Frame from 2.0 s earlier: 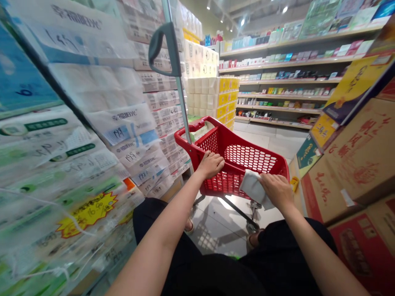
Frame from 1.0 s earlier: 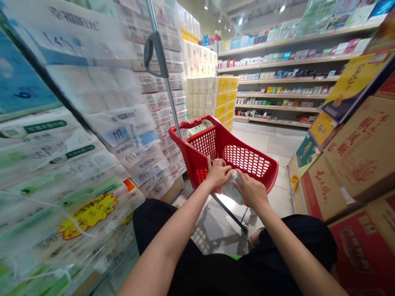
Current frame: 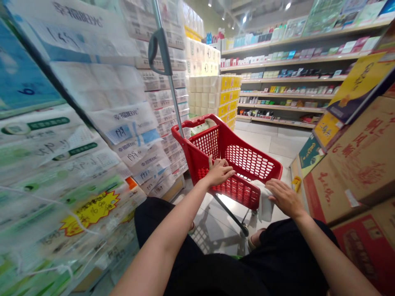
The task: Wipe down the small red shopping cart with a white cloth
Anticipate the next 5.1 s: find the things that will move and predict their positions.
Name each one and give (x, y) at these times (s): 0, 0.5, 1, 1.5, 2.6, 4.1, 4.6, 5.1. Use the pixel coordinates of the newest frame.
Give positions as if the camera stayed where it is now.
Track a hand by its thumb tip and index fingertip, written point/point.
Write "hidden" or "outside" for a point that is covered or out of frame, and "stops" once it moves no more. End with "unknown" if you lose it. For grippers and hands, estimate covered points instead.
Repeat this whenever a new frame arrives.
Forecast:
white cloth: (264, 200) (245, 204) (234, 203) (250, 199) (245, 197) (247, 190) (238, 187) (238, 192)
left hand: (235, 171)/(232, 175) (226, 168)/(224, 170) (229, 177)/(233, 179) (218, 176)/(222, 179) (230, 185)/(226, 185) (224, 191)/(224, 189) (221, 191)/(222, 189) (222, 190)/(223, 182)
right hand: (266, 198)/(264, 189) (246, 196)/(250, 197) (236, 198)/(236, 194) (250, 191)/(252, 188) (245, 190)/(245, 187) (227, 195)/(223, 184) (247, 194)/(240, 185) (224, 190)/(222, 187)

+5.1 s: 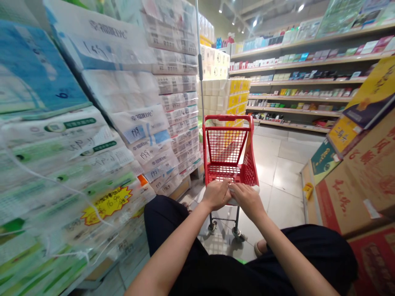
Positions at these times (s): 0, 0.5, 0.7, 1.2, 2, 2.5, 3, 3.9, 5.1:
white cloth: (246, 194) (247, 190) (245, 189) (244, 192) (218, 196) (232, 195) (239, 207) (237, 196) (237, 186)
left hand: (229, 191)/(230, 183) (236, 195)/(232, 194) (237, 196)/(234, 187) (239, 194)/(240, 186) (219, 190)/(219, 189) (241, 191)/(241, 188) (230, 181)/(233, 177) (223, 187)/(220, 192) (210, 183)/(209, 187)
right hand: (231, 192)/(230, 188) (252, 195)/(249, 190) (240, 196)/(236, 191) (253, 192)/(246, 186) (248, 193)/(246, 190) (248, 194)/(243, 184) (230, 193)/(229, 184) (239, 195)/(239, 195) (239, 184)/(236, 182)

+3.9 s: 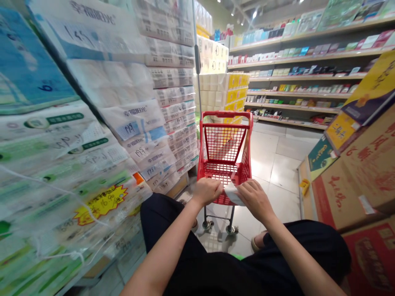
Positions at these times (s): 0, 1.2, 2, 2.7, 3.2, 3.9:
white cloth: (235, 194) (235, 184) (243, 169) (229, 196) (241, 174) (244, 191)
left hand: (221, 185)/(217, 190) (208, 181)/(206, 185) (225, 192)/(224, 193) (223, 194)/(221, 196) (225, 193)/(223, 197) (238, 205)/(228, 200)
right hand: (236, 193)/(237, 193) (237, 182)/(234, 180) (248, 162)/(245, 162) (231, 198)/(226, 194) (249, 173)/(245, 169) (244, 199)/(248, 193)

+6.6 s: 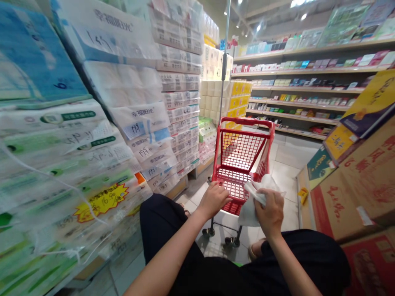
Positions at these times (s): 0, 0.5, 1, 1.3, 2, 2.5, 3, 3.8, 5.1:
white cloth: (257, 200) (263, 197) (260, 198) (263, 197) (266, 187) (259, 180) (257, 196) (260, 202) (240, 205)
left hand: (232, 200)/(227, 197) (239, 203)/(238, 185) (237, 208)/(240, 187) (236, 208)/(239, 186) (234, 207)/(236, 199) (235, 202)/(231, 198) (232, 207)/(237, 192) (227, 206)/(231, 200) (229, 197)/(235, 198)
right hand: (257, 197)/(258, 192) (247, 200)/(246, 194) (252, 197)/(252, 190) (236, 200)/(234, 192) (268, 186)/(268, 171) (264, 183)/(263, 169) (238, 202)/(235, 193) (260, 208)/(253, 198) (240, 209)/(234, 199)

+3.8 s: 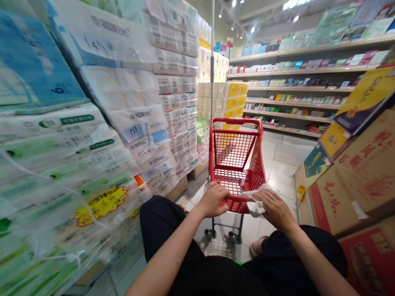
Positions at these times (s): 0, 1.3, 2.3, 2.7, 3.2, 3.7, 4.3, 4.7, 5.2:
small red shopping cart: (235, 166) (237, 166) (233, 169) (235, 168) (241, 168) (247, 166) (247, 168) (244, 169) (243, 169)
white cloth: (258, 200) (239, 204) (249, 184) (237, 206) (251, 207) (246, 203) (247, 209) (261, 202) (259, 184)
left hand: (226, 204)/(230, 199) (228, 196)/(233, 196) (228, 206)/(222, 207) (230, 206)/(230, 197) (225, 196)/(221, 194) (229, 204)/(227, 197) (226, 202)/(226, 198) (220, 201)/(222, 198) (227, 198)/(221, 195)
right hand: (259, 206)/(252, 196) (239, 207)/(233, 198) (250, 182)/(247, 176) (236, 210)/(234, 201) (251, 209)/(247, 201) (234, 200)/(234, 200) (252, 210)/(247, 198) (266, 205)/(255, 195) (266, 184)/(258, 175)

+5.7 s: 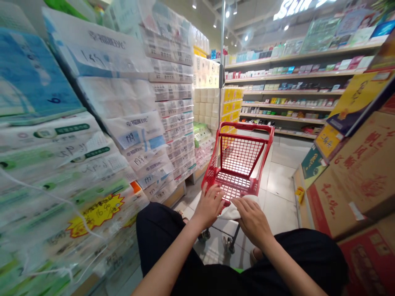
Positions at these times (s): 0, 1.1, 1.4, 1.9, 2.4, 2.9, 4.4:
small red shopping cart: (238, 169) (234, 171) (240, 169) (255, 168) (259, 173) (257, 172) (244, 169)
white cloth: (238, 208) (248, 176) (247, 178) (246, 183) (283, 175) (250, 182) hidden
left hand: (225, 203)/(228, 195) (232, 208)/(228, 208) (223, 196)/(221, 200) (229, 194)/(226, 194) (224, 191)/(220, 196) (222, 193)/(221, 196) (223, 201)/(224, 199)
right hand: (236, 212)/(231, 201) (255, 173)/(253, 169) (254, 175)/(253, 171) (248, 180)/(248, 178) (288, 173)/(286, 166) (259, 186)/(255, 173) unknown

